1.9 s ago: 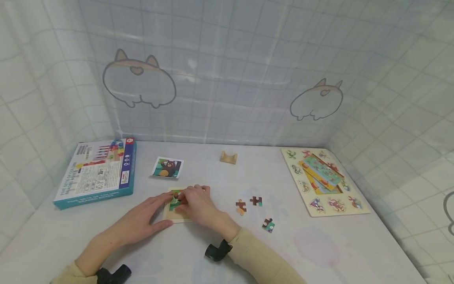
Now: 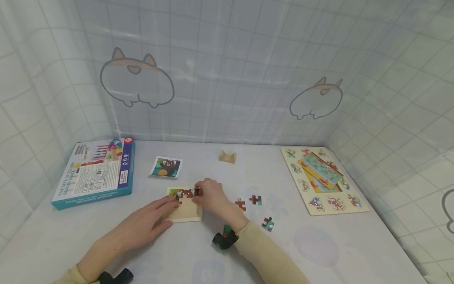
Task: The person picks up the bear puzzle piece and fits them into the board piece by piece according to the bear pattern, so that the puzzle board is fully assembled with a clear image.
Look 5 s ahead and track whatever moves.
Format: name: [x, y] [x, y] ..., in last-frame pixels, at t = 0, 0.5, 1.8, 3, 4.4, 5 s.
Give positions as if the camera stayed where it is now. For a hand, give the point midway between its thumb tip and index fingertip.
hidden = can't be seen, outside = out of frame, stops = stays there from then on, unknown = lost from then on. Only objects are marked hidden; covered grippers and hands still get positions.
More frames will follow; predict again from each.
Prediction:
right hand: [186, 195] [187, 195] [194, 194] [237, 205] [236, 208] [231, 208]

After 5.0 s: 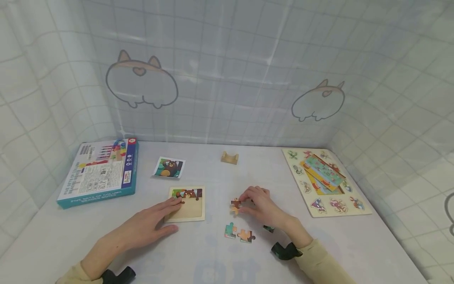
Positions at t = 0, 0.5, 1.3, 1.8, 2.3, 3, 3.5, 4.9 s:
brown and orange center puzzle piece: [236, 206] [212, 208] [187, 202] stops
left hand: [174, 217] [174, 217] [174, 218] [174, 217] [175, 218] [178, 219] [179, 219] [183, 219]
right hand: [233, 209] [209, 211] [183, 202] [182, 204] [181, 204] [186, 199] [190, 196] [204, 201]

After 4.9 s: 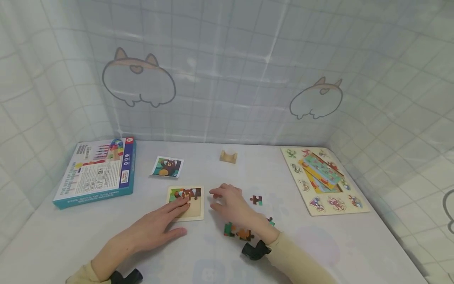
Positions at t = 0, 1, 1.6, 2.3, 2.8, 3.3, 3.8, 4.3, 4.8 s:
dark brown and green puzzle piece: [256, 200] [256, 200] [256, 200] [256, 198] [250, 199] [224, 203] [200, 200] [196, 200] [196, 202]
right hand: [203, 201] [253, 202] [253, 203] [253, 200] [245, 202] [219, 206] [196, 203] [190, 203] [188, 204]

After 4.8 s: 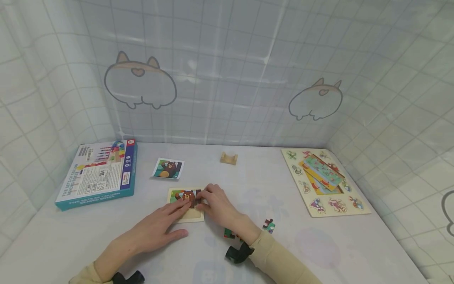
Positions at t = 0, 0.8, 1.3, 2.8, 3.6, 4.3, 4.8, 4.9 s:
teal corner puzzle piece: [229, 233] [229, 233] [229, 233] [228, 228] [225, 227] [211, 217] [188, 211] [185, 209]
left hand: [183, 218] [186, 219] [187, 218] [200, 215] [200, 215] [175, 214] [169, 216] [170, 216]
right hand: [188, 206] [190, 206] [192, 204] [223, 232] [221, 231] [207, 222] [184, 216] [182, 215]

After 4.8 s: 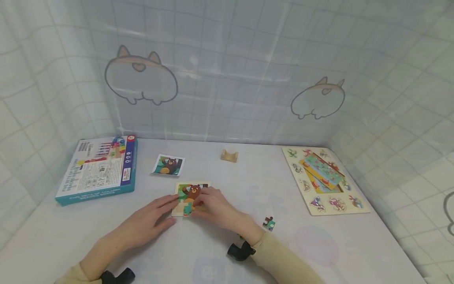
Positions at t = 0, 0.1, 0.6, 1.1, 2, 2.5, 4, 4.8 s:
left hand: [170, 213] [171, 213] [170, 211] [173, 215] [177, 221] stops
right hand: [185, 214] [183, 213] [179, 211] [177, 209] [189, 199] [191, 198] [222, 217] [238, 237]

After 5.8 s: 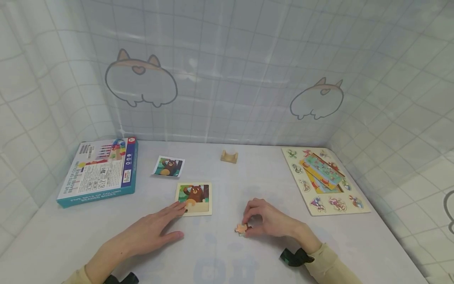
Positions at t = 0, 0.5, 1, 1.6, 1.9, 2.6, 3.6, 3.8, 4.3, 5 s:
orange and brown edge puzzle piece: [242, 229] [226, 216] [206, 209] [192, 204] [192, 204] [192, 205] [193, 206] stops
left hand: [178, 223] [178, 223] [178, 222] [178, 222] [178, 219] [179, 222] [185, 225] [187, 224] [191, 223] [192, 223]
right hand: [238, 234] [221, 221] [200, 214] [187, 208] [187, 208] [185, 211] [194, 203] [194, 202] [194, 202] [234, 210]

